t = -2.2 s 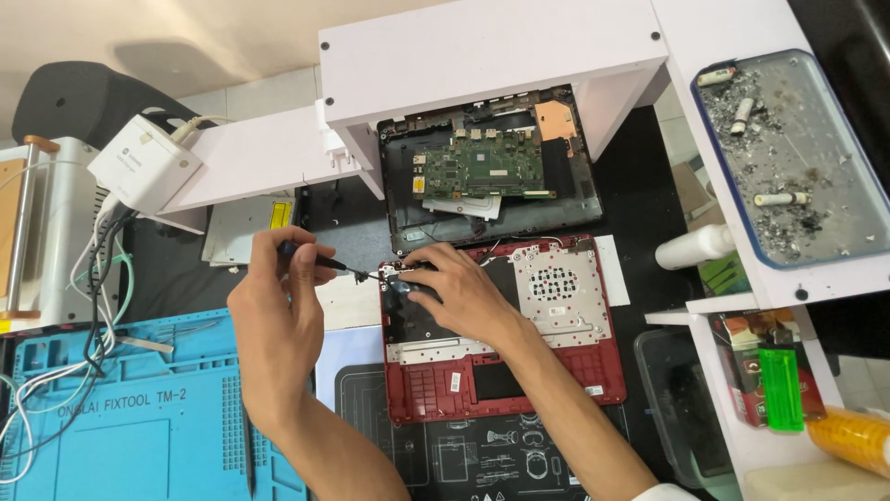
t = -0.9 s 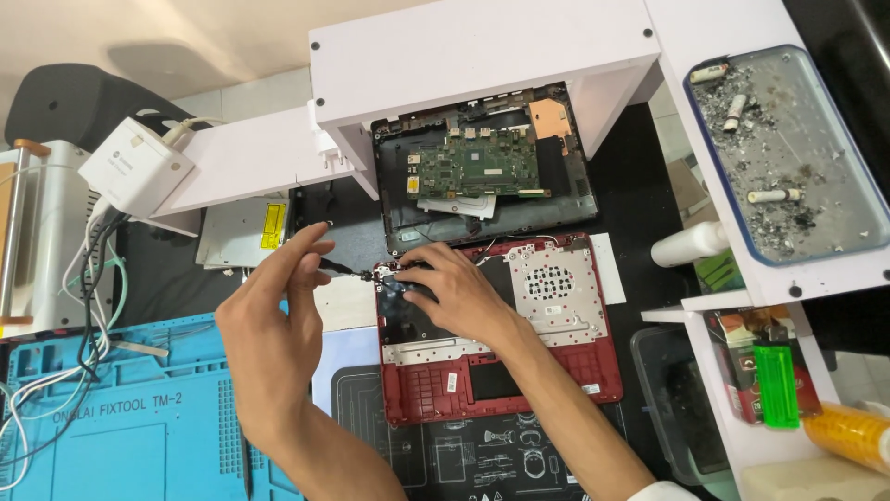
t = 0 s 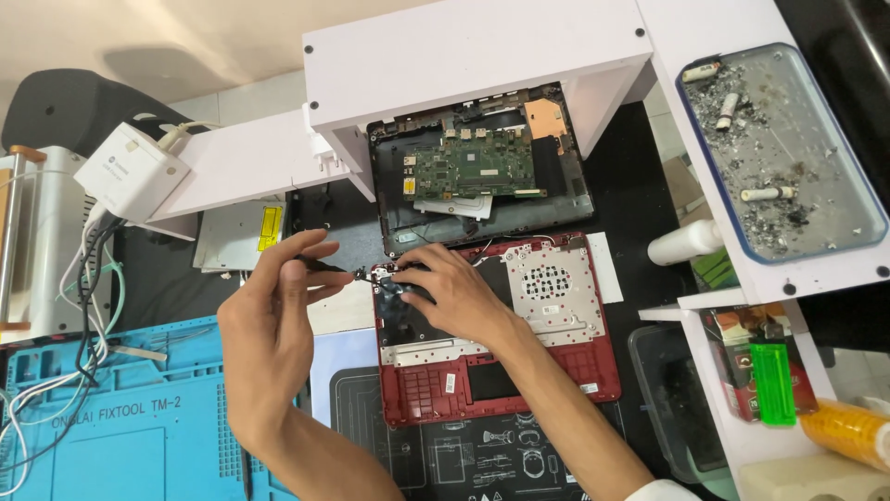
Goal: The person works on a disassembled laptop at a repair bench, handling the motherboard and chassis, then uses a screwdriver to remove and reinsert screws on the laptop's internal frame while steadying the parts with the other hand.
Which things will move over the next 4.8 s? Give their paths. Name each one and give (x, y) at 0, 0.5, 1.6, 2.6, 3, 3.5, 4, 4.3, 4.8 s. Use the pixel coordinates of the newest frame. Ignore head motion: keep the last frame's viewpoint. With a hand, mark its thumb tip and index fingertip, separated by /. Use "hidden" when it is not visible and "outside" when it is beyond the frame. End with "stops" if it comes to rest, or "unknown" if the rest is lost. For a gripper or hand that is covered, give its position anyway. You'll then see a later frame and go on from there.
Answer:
left hand: (306, 255)/(318, 233) (309, 259)/(313, 250) (307, 265)/(309, 254) (304, 266)/(317, 254) (325, 265)/(303, 268) (308, 266)/(323, 262) (320, 272)/(302, 269) (301, 267)/(325, 256) (322, 270)/(316, 270)

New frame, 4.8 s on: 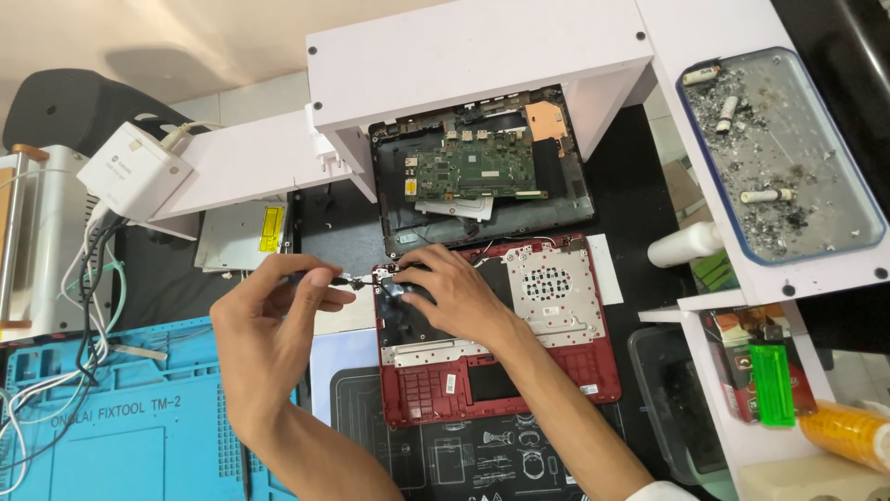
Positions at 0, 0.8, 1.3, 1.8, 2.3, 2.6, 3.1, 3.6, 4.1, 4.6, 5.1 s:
left hand: (322, 269)/(317, 269) (315, 264)/(297, 274) (316, 265)/(312, 261) (299, 264)/(319, 253) (325, 263)/(298, 278) (319, 266)/(323, 267) (326, 273)/(313, 268) (313, 262)/(314, 261) (295, 261)/(305, 258) (292, 261)/(303, 263) (287, 261)/(305, 260)

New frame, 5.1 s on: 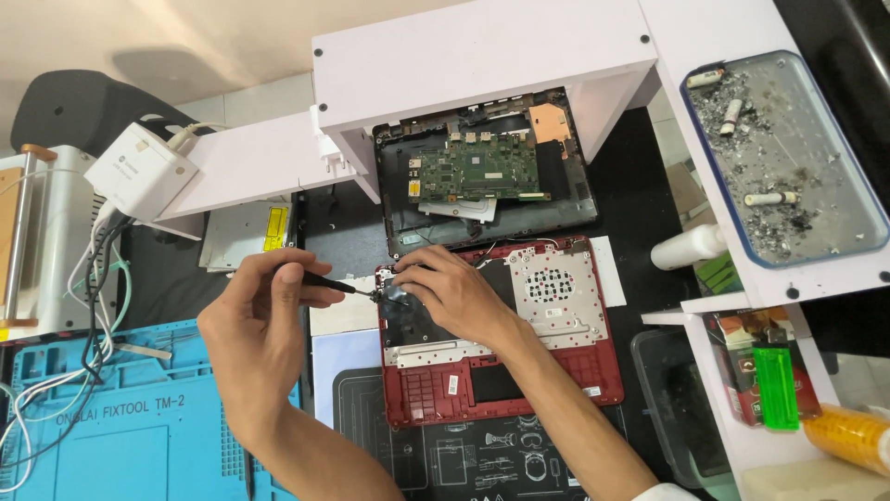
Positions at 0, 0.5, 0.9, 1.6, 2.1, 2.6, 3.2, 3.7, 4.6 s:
black precision screwdriver with blue cap: (328, 283) (342, 278) (333, 268) (338, 261) stops
left hand: (291, 261)/(308, 261) (314, 259)/(330, 255) (298, 248)/(308, 249) (306, 243)/(314, 243) (310, 239)/(319, 216) (322, 245)/(315, 229) (324, 237)/(339, 218) (325, 238)/(333, 235) (313, 248)/(311, 232)

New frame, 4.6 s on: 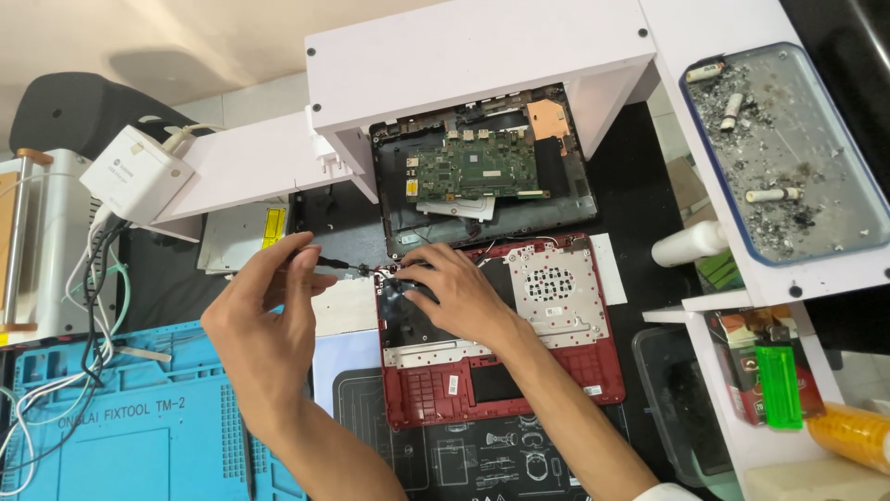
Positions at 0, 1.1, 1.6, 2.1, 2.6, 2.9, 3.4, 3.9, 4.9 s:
left hand: (308, 251)/(306, 235) (331, 246)/(298, 258) (301, 242)/(328, 231) (319, 250)/(313, 245) (273, 236)/(318, 235) (298, 245)/(324, 239) (324, 250)/(295, 260) (288, 242)/(306, 256) (325, 255)/(304, 261)

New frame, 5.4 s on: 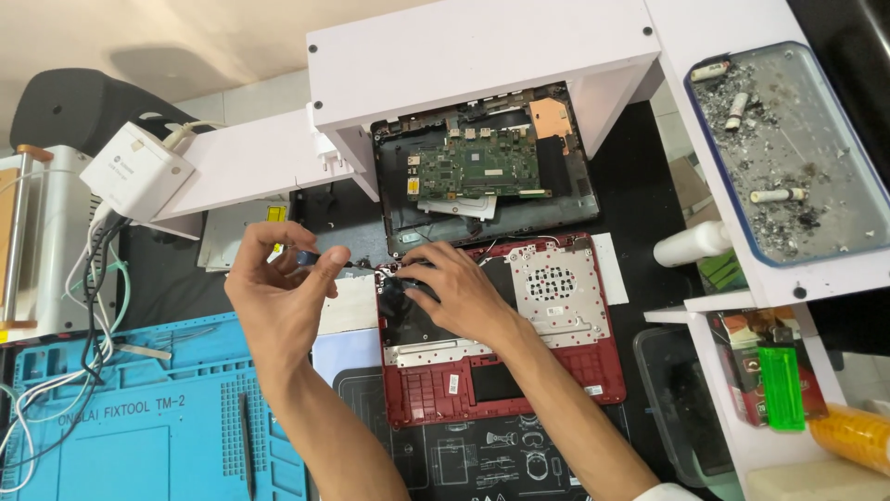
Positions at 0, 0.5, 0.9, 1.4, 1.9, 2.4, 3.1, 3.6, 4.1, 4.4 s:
left hand: (344, 248)/(305, 244) (362, 260)/(343, 256) (360, 258)/(333, 257) (357, 253)/(322, 266) (331, 245)/(327, 238) (326, 234)/(322, 233) (334, 237)/(328, 233) (309, 232)/(322, 209) (333, 241)/(297, 264) (312, 234)/(285, 287)

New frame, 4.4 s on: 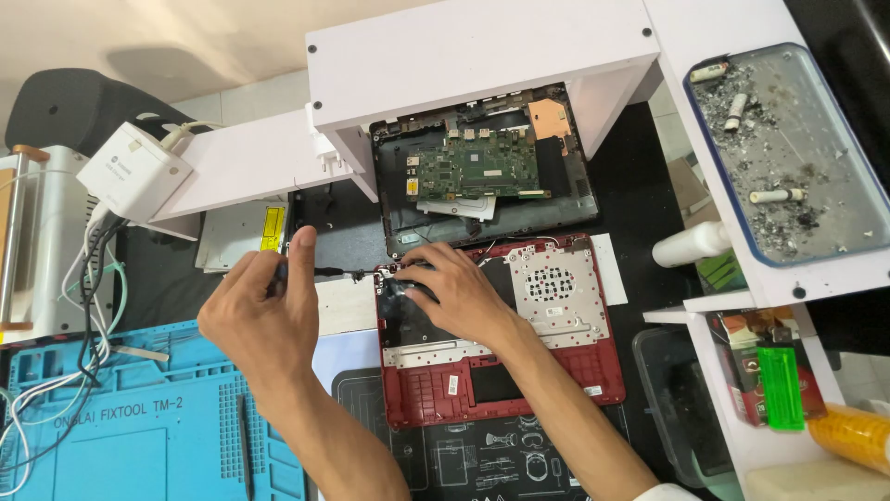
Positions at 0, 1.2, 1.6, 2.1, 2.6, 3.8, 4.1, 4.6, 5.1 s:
black precision screwdriver with blue cap: (328, 271) (342, 277) (346, 267) (341, 261) (337, 263) (327, 263) (328, 262) (354, 250) (396, 237)
left hand: (309, 235)/(282, 288) (340, 249)/(310, 277) (345, 266)/(333, 254) (344, 242)/(313, 247) (327, 262)/(341, 252) (329, 247)/(309, 251) (322, 248)/(305, 250) (336, 238)/(315, 226) (355, 224)/(364, 220)
right hand: (410, 295)/(399, 278) (410, 296)/(399, 279) (409, 296)/(399, 278) (409, 297)/(398, 279) (410, 296)/(401, 278) (407, 290)/(405, 266) (420, 277)/(422, 267) (434, 269)/(429, 259) (469, 254)/(460, 237)

